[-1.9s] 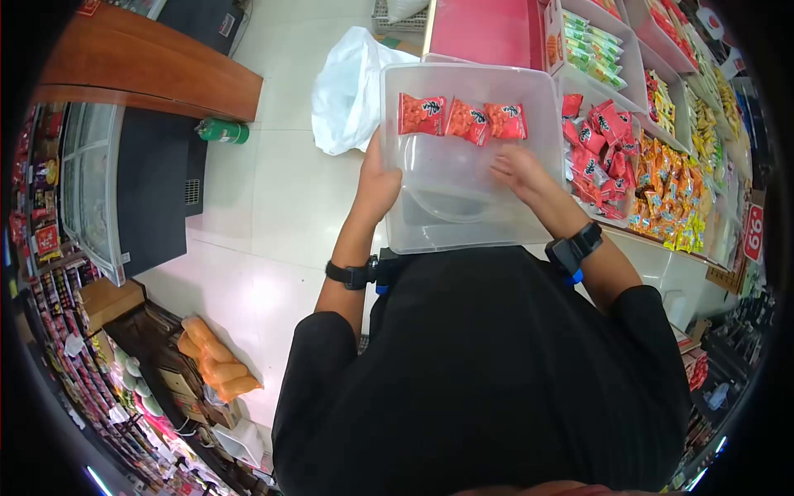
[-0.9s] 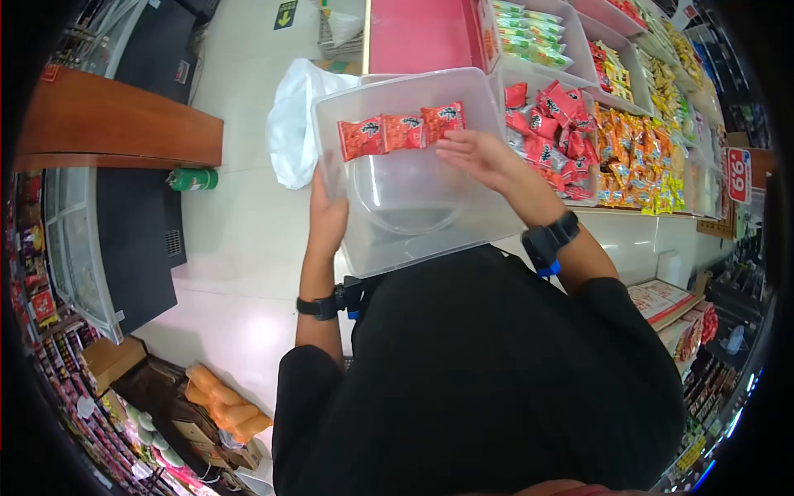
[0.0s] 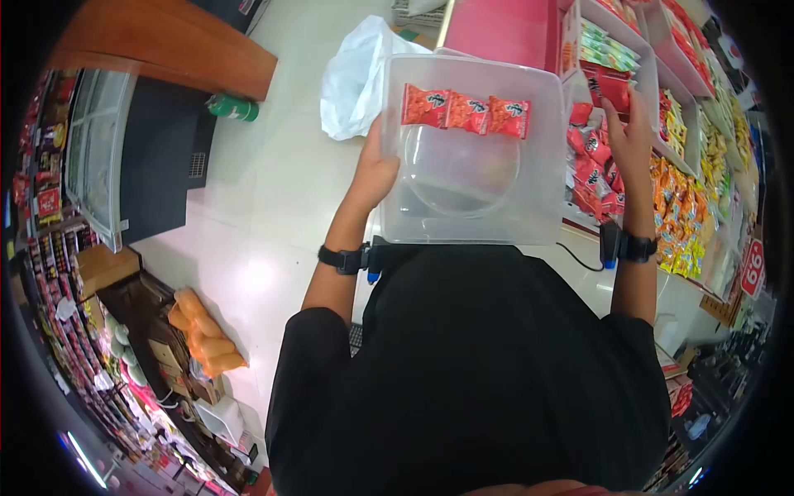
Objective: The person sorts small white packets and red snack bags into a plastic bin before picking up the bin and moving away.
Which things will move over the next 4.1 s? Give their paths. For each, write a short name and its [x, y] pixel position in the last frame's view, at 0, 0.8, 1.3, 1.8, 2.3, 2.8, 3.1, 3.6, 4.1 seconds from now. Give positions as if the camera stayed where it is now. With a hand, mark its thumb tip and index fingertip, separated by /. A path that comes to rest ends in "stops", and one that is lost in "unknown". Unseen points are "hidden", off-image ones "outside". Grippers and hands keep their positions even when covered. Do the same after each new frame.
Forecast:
red snack bag: [608, 89] [419, 130] [428, 131] [426, 132] [421, 133] [418, 134] [420, 134] [422, 132] [427, 131]
red snack bag: hidden hidden hidden hidden [480, 138] [468, 148] [469, 152] [463, 135] [471, 134]
right hand: [602, 105]/[613, 86] [440, 156]/[421, 128] [587, 113]/[590, 96] [589, 124]/[591, 113] [488, 132]/[492, 115] [472, 161]/[462, 138] [477, 165]/[470, 134] [470, 141]/[462, 120] [591, 113]/[589, 99]

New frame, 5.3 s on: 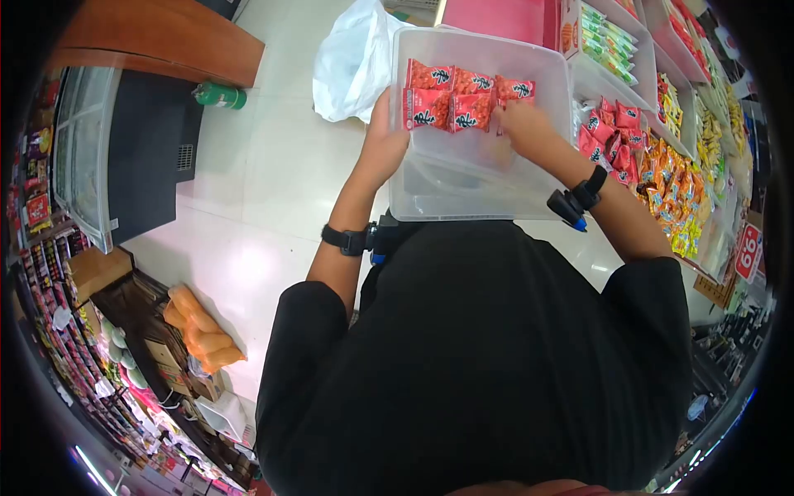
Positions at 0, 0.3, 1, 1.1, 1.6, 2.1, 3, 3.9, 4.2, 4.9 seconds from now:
red snack bag: hidden hidden hidden hidden [599, 123] [607, 93] [424, 80] [434, 76] [435, 76] [428, 77]
red snack bag: hidden hidden hidden hidden hidden hidden hidden hidden [590, 146] [528, 97]
right hand: [512, 126]/[505, 112] [517, 122]/[510, 101] [513, 118]/[507, 103] [515, 116]/[512, 100] [595, 126]/[602, 117] [601, 102]/[611, 86] [452, 97]/[427, 72] [598, 116]/[603, 104] [585, 156]/[596, 135] [540, 99]/[530, 84]

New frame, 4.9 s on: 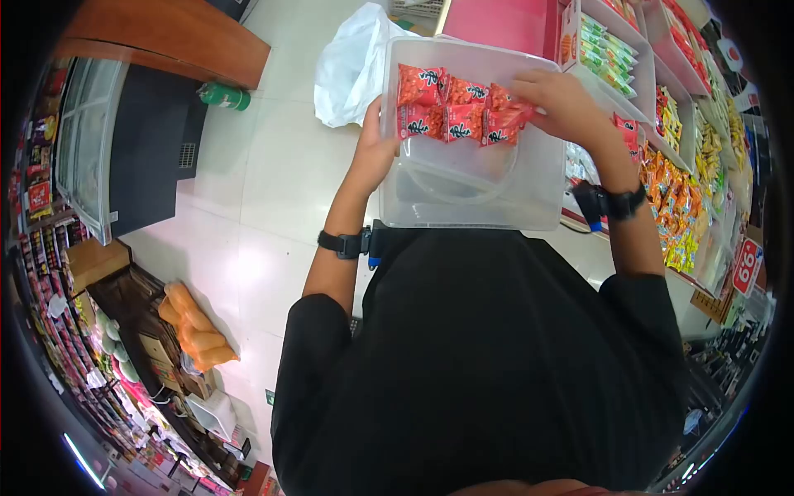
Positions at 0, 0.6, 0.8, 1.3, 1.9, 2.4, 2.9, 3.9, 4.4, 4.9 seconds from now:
red snack bag: [502, 97] [522, 96] [517, 101] [522, 97] [512, 101] [513, 97] hidden hidden [511, 98] [511, 101]
red snack bag: [501, 129] [500, 139] [499, 139] [501, 139] [493, 144] [499, 136] [499, 132] [499, 133] stops
red snack bag: [421, 86] [421, 87] [422, 88] [422, 89] [421, 90] [425, 81] [441, 72] [453, 80] [425, 77] [423, 86]
red snack bag: [519, 107] [463, 97] [460, 95] [464, 87] [470, 82] [482, 78] hidden hidden hidden hidden
right hand: [531, 109]/[521, 93] [466, 117]/[476, 95] [454, 111]/[471, 90] [477, 114]/[466, 100] [457, 128]/[449, 116] [428, 98]/[419, 62] [434, 85]/[436, 62] [478, 67]/[462, 50] [425, 86]/[430, 70] [432, 88]/[440, 67]

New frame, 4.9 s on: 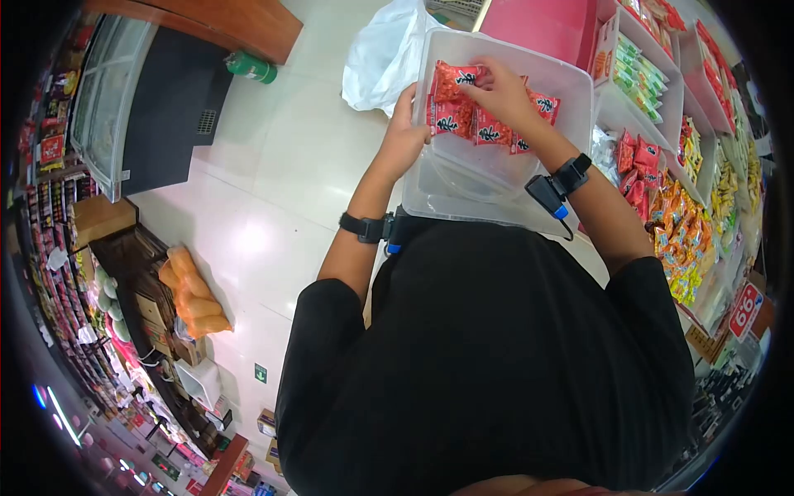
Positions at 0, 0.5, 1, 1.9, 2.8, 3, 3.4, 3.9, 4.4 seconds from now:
red snack bag: [522, 141] [523, 142] [526, 141] [533, 133] [542, 135] [540, 135] [535, 135] stops
red snack bag: hidden hidden hidden hidden [642, 188] [653, 164] [549, 101] [540, 110] [548, 99]
right hand: [466, 84]/[476, 65] [458, 75]/[463, 62] [471, 75]/[468, 57] [635, 124]/[638, 108] [637, 190]/[646, 192] [647, 175]/[649, 168] [559, 119]/[560, 95] [543, 128]/[540, 119] [530, 140]/[529, 140]

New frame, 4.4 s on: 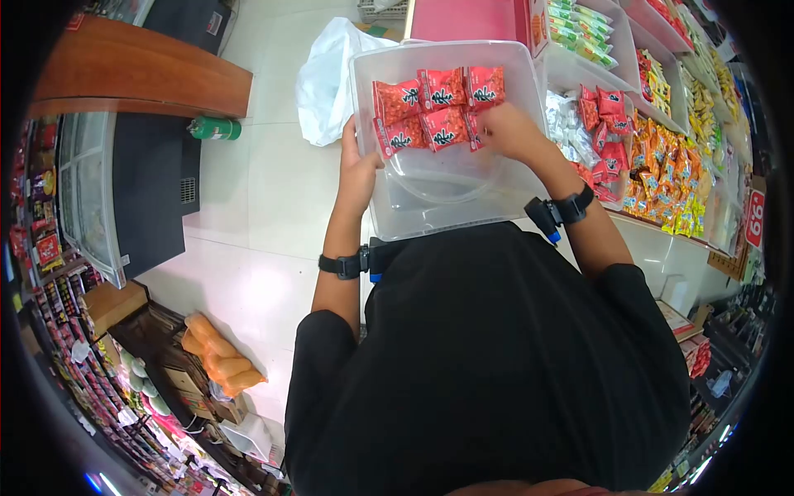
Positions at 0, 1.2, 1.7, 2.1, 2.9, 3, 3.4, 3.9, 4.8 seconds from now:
red snack bag: [479, 130] [485, 126] [484, 125] [487, 124] stops
red snack bag: hidden [605, 173] [603, 116] [654, 117] [618, 164] [616, 157] [611, 151] [607, 148] [603, 147]
right hand: [484, 130]/[484, 130] [605, 161]/[613, 165] [614, 121]/[622, 95] [671, 129]/[652, 101] [637, 158]/[622, 150] [632, 154]/[619, 145] [606, 150]/[607, 143] [620, 153]/[617, 133] [607, 156]/[607, 138]

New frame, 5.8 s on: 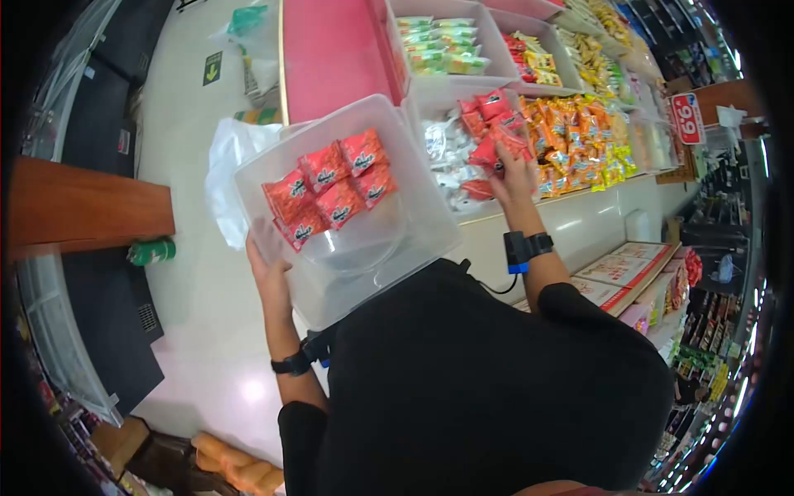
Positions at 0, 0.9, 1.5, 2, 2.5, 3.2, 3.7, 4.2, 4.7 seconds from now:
red snack bag: [301, 227] [306, 226] [298, 229] [294, 235] [296, 234] [296, 236] [296, 236] [295, 238] [290, 242]
red snack bag: [340, 205] [343, 204] [335, 209] [329, 214] [331, 214] [330, 217] [331, 216] [326, 223] [337, 224]
red snack bag: [375, 185] [379, 185] [369, 190] [355, 208] [356, 207] [356, 210] [356, 210] hidden hidden
red snack bag: [288, 195] [292, 193] [284, 198] [280, 203] [281, 201] [280, 205] stops
red snack bag: [324, 166] [328, 167] [319, 171] [307, 189] [305, 186] [297, 175] [296, 171] [302, 175] [311, 170]
red snack bag: [362, 151] [366, 152] [358, 156] [350, 153] [351, 152] [348, 158] stops
red snack bag: [499, 150] [492, 160] [426, 153] [315, 168] [321, 165] [322, 172] [320, 175] [328, 188] [308, 224]
right hand: [495, 146]/[497, 132] [488, 150]/[482, 144] [434, 128]/[416, 123] [319, 153]/[312, 153] [328, 147]/[328, 151] [337, 175]/[344, 169] [331, 185]/[342, 161] [336, 201]/[308, 169] [322, 222]/[294, 217]

